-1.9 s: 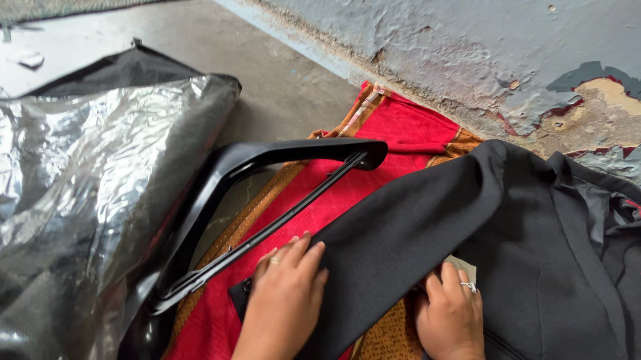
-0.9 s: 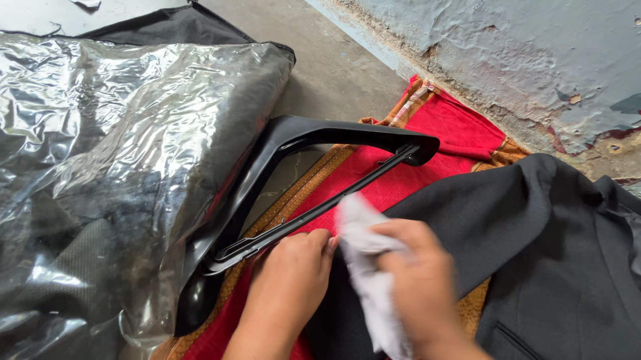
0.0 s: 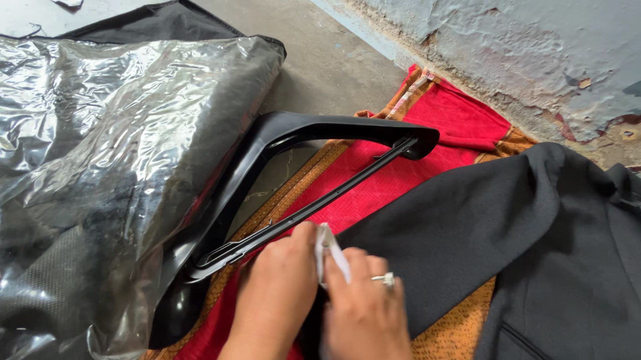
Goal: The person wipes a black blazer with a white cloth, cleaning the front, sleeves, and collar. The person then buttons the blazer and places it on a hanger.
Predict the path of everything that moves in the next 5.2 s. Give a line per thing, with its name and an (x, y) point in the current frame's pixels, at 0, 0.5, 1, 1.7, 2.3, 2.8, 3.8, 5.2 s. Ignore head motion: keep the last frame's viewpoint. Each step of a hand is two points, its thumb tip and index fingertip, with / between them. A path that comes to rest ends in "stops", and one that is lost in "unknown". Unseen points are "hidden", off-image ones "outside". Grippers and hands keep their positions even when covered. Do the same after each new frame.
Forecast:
white cloth: (330, 258) (436, 263) (371, 303) (429, 279) (423, 247) (325, 251) (438, 235) (367, 249)
black blazer: (541, 255) outside stops
left hand: (314, 240)/(310, 237) (299, 309)/(276, 265) outside/(277, 281) outside/(284, 275) outside/(285, 271) outside/(288, 278) (355, 359)/(320, 308) (347, 341)/(330, 295)
right hand: (334, 292)/(329, 247) (437, 278)/(436, 244) (377, 303)/(384, 249) (432, 269)/(422, 236) (431, 264)/(412, 236) (344, 272)/(318, 254) (441, 254)/(427, 222) (368, 279)/(357, 246)

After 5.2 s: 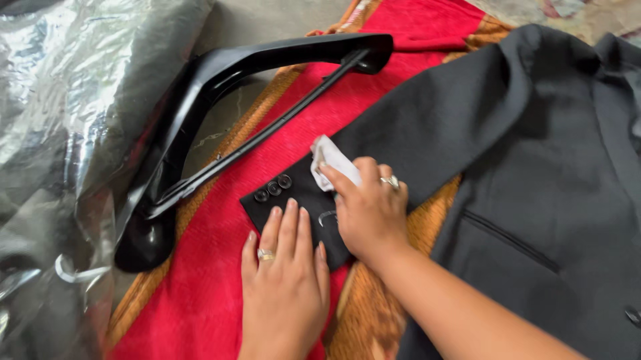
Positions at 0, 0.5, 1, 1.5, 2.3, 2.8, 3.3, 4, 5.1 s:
white cloth: (334, 168) outside hidden hidden hidden outside (461, 244) (483, 192) (361, 166)
left hand: (321, 249)/(300, 212) (325, 316)/(298, 284) outside unknown
right hand: (339, 196)/(323, 166) outside/(529, 341) unknown

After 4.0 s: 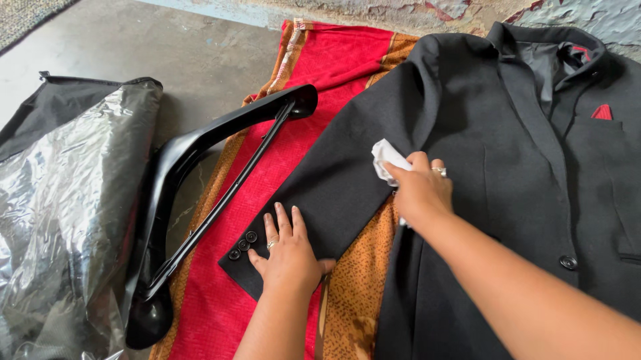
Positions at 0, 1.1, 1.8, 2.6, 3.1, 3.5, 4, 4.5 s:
white cloth: (393, 168) (290, 181) (315, 177) (368, 151) (404, 179) (408, 177) (402, 180) (401, 179)
left hand: (334, 270)/(290, 207) (308, 259)/(286, 202) (316, 253)/(278, 200) (313, 258)/(277, 202) (340, 239)/(277, 202) (335, 226)/(290, 202) (330, 227)/(302, 210) (329, 225)/(302, 209)
right hand: (401, 188)/(380, 167) (325, 193)/(292, 184) (349, 205)/(313, 188) (379, 169)/(375, 157) (423, 214)/(409, 188) (419, 213)/(411, 189) (413, 211)/(407, 188) (413, 211)/(405, 188)

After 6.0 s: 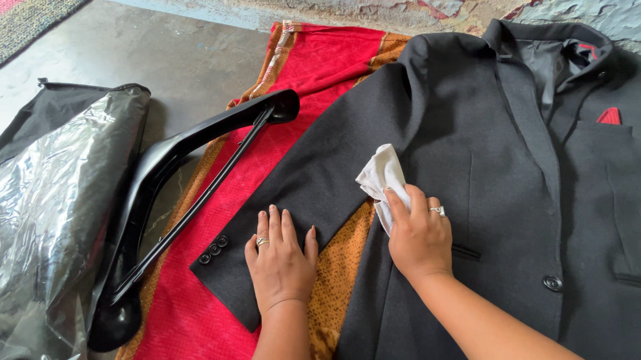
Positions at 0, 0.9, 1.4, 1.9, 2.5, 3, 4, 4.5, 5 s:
white cloth: (384, 182) (365, 141) (389, 124) (326, 124) (310, 128) (411, 62) (317, 128) (397, 100) (502, 106)
left hand: (310, 230)/(282, 212) (339, 156)/(328, 132) (339, 149)/(322, 125) stops
right hand: (396, 218)/(389, 192) (389, 164)/(373, 144) (394, 131)/(386, 124) (343, 147)/(329, 133) (327, 147)/(310, 137) (408, 69)/(402, 57) (333, 148)/(322, 140) (401, 113)/(399, 102) (507, 117)/(495, 102)

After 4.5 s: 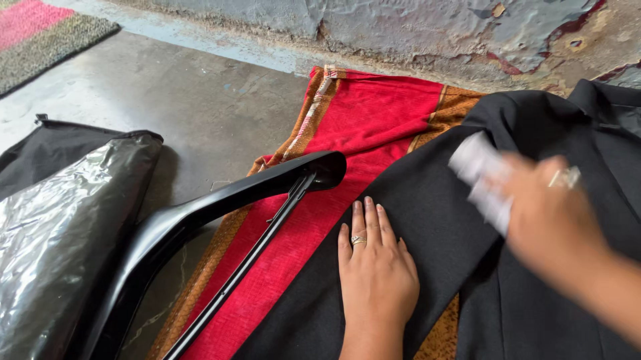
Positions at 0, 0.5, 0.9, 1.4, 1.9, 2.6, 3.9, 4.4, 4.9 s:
white cloth: (484, 180) (611, 192) outside hidden hidden hidden outside stops
black blazer: (521, 245) (521, 245) (521, 245) (521, 245) (521, 245) (521, 245) (510, 277) (519, 281) (512, 283)
left hand: (400, 241)/(374, 206) (401, 241)/(378, 206) (412, 262)/(390, 224) outside unknown
right hand: (495, 200)/(489, 184) (627, 209)/(606, 187) outside unknown

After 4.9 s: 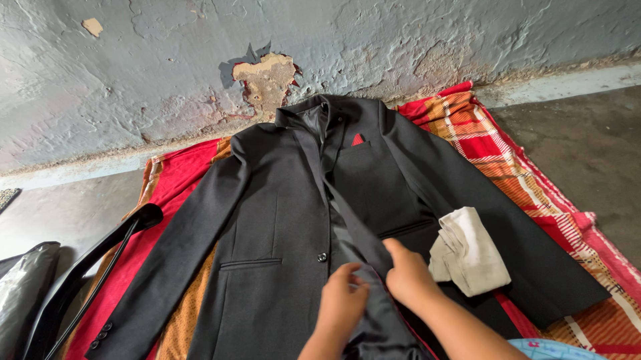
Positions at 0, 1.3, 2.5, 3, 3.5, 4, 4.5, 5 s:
black blazer: (325, 235) (318, 245) (317, 237) stops
left hand: (365, 285)/(357, 263) (320, 268)/(314, 269) (316, 260)/(314, 264) (324, 267)/(318, 259) (319, 272)/(308, 256) (324, 288)/(319, 263) outside/(318, 323) (340, 334)/(324, 304)
right hand: (396, 268)/(386, 240) (338, 278)/(322, 266) (328, 273)/(331, 259) (335, 276)/(331, 258) (337, 274)/(327, 253) (337, 291)/(326, 260) (351, 341)/(341, 304) (348, 302)/(344, 278)

